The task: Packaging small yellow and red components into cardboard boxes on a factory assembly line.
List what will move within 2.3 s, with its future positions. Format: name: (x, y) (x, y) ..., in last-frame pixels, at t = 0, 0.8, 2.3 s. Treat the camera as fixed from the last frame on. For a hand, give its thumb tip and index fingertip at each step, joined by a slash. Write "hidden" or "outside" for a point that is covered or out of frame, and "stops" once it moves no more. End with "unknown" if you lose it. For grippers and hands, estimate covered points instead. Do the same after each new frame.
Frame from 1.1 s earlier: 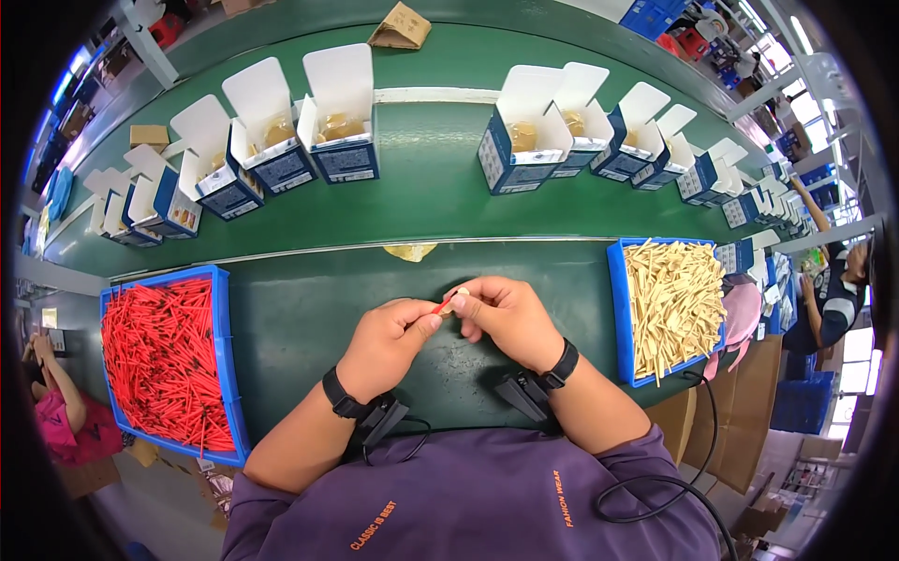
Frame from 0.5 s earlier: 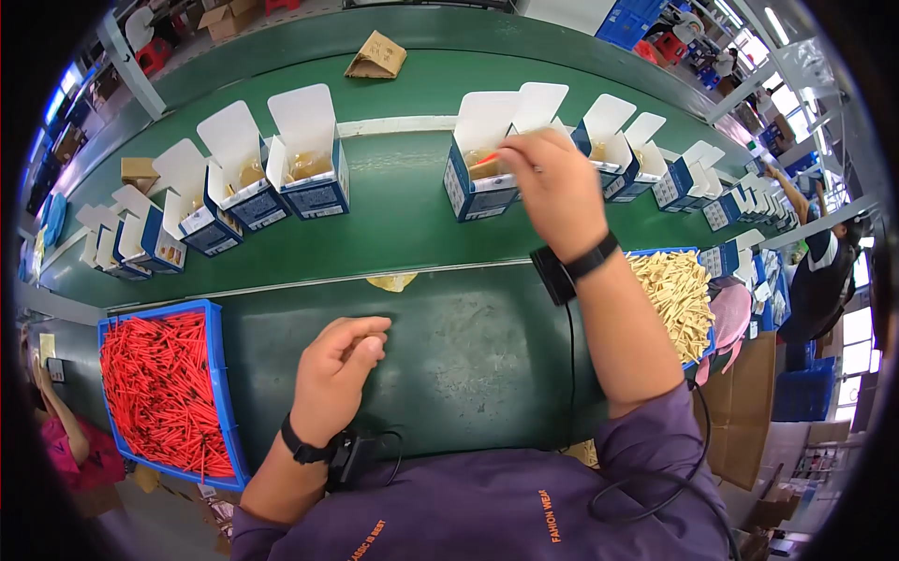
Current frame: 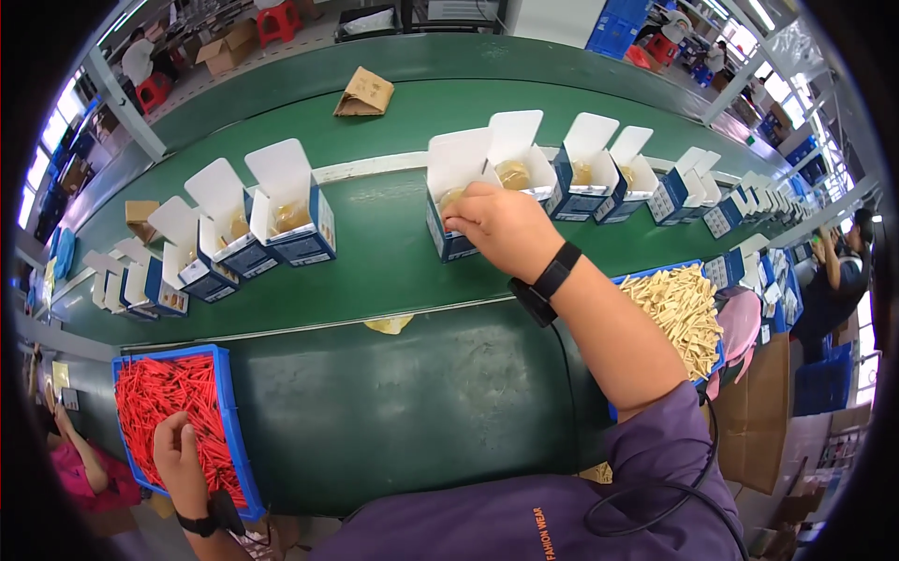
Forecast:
left hand: (183, 429)/(180, 418) (178, 432)/(178, 425) (459, 384)/(453, 372)
right hand: (455, 223)/(458, 221) (638, 269)/(637, 261) (468, 388)/(465, 381)

